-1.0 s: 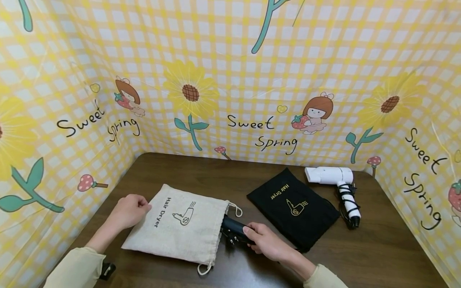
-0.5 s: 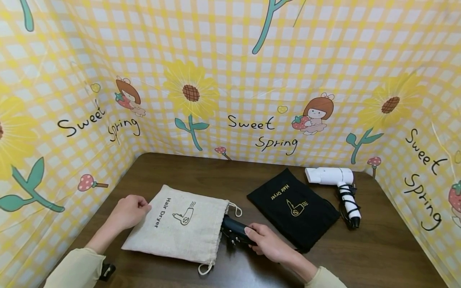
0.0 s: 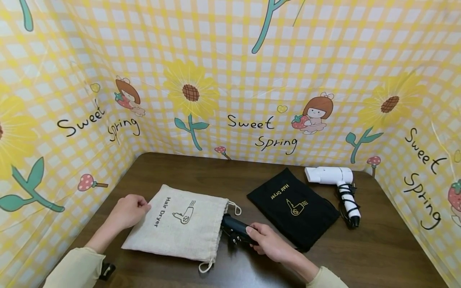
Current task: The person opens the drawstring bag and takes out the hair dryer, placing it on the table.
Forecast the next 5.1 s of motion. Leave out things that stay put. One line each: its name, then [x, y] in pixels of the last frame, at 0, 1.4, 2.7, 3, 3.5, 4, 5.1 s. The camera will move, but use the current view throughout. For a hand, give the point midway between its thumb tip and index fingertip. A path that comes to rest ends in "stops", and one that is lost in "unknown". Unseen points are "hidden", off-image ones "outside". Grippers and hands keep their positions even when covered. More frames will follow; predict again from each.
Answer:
dark green hair dryer: [228, 222] [230, 220] [231, 218] [231, 218] [232, 216] [232, 214] [237, 207]
right hand: [238, 229] [241, 229] [244, 229] [245, 229] [246, 228] [248, 227] [255, 225]

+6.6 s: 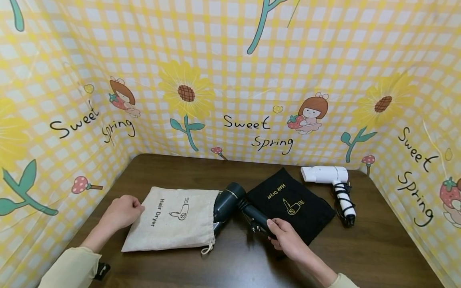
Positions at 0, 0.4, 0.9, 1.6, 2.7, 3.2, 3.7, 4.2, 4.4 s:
dark green hair dryer: [239, 202] [240, 201] [242, 199] [242, 197] [244, 189] [242, 186] [239, 183] [237, 180] [236, 178]
left hand: [135, 209] [137, 206] [166, 216] [167, 220] [166, 221] [164, 221] stops
right hand: [258, 222] [260, 222] [262, 221] [264, 219] [266, 211] [261, 208] [256, 204] [252, 200] [249, 199]

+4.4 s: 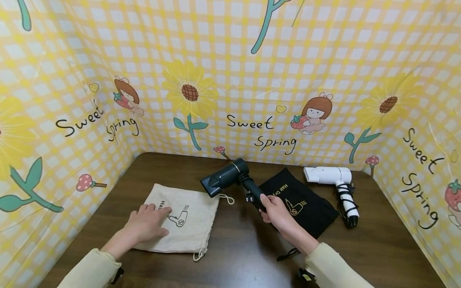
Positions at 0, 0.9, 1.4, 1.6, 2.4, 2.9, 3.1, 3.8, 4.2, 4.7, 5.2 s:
right hand: [252, 199] [242, 195] [238, 197] [237, 196] [235, 196] [231, 202] [231, 204] [233, 208] [233, 209] stops

